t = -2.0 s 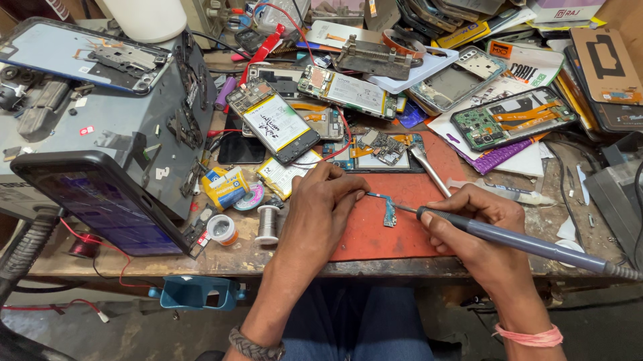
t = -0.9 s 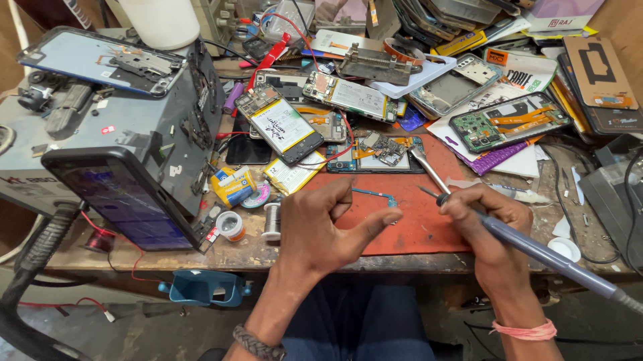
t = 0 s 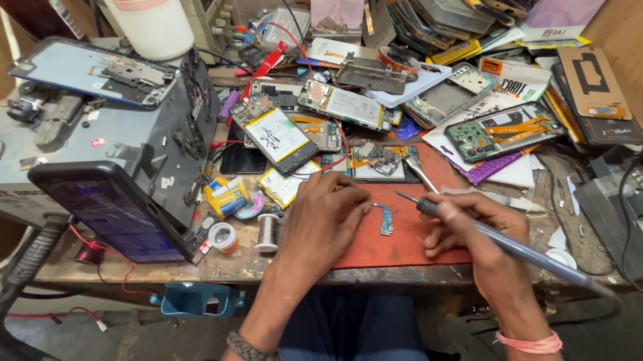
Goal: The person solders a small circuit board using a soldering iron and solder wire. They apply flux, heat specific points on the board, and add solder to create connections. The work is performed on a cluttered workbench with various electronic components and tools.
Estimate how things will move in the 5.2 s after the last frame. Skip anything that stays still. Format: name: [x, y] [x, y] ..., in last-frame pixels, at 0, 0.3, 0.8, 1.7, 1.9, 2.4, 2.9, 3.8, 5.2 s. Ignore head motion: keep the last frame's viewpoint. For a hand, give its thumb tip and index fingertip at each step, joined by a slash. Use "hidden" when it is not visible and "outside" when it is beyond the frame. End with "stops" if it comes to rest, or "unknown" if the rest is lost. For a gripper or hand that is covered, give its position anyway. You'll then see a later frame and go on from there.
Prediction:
blue-grey soldering iron: [502, 242] [507, 253] [505, 255] [507, 254] stops
left hand: [365, 207]/[362, 196] [368, 207]/[365, 203] [364, 210]/[376, 203] [365, 210]/[374, 207] [365, 211]/[375, 206] [365, 211]/[377, 206] [366, 210]/[376, 206] [366, 209]/[375, 206] [372, 211]/[369, 205]
right hand: [449, 210]/[433, 199] [428, 228]/[431, 216] [423, 230]/[428, 225] stops

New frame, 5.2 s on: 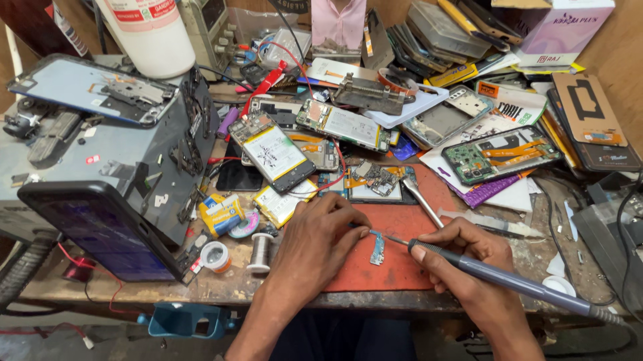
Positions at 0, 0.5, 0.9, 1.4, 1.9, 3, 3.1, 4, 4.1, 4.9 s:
blue-grey soldering iron: [504, 279] [502, 279] [498, 280] [496, 277] [494, 273] [493, 273] [492, 273] [490, 281] [490, 281] [493, 276]

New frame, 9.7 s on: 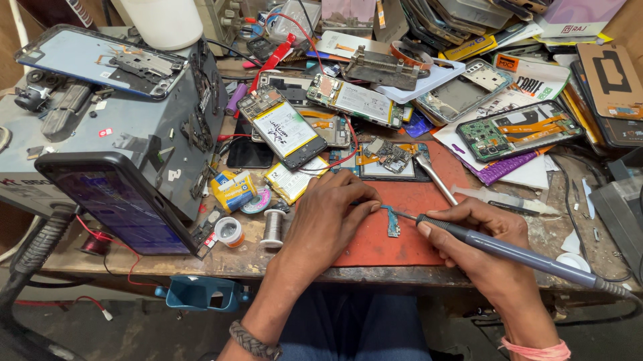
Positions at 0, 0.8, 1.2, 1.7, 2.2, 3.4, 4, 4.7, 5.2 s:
blue-grey soldering iron: [508, 252] [507, 252] [511, 252] [509, 251] [508, 250] [509, 253] [496, 267] [502, 258] [505, 258]

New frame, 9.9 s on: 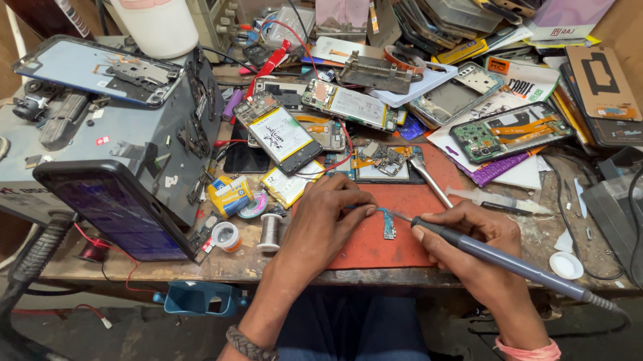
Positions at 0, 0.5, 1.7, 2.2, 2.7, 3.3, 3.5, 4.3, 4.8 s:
blue-grey soldering iron: [502, 260] [502, 261] [503, 265] [568, 284] [553, 285] outside outside outside outside
right hand: [419, 231]/[424, 221] [421, 230]/[424, 220] [421, 231]/[424, 221] [493, 217]/[492, 213] [464, 222]/[464, 220] outside outside outside outside

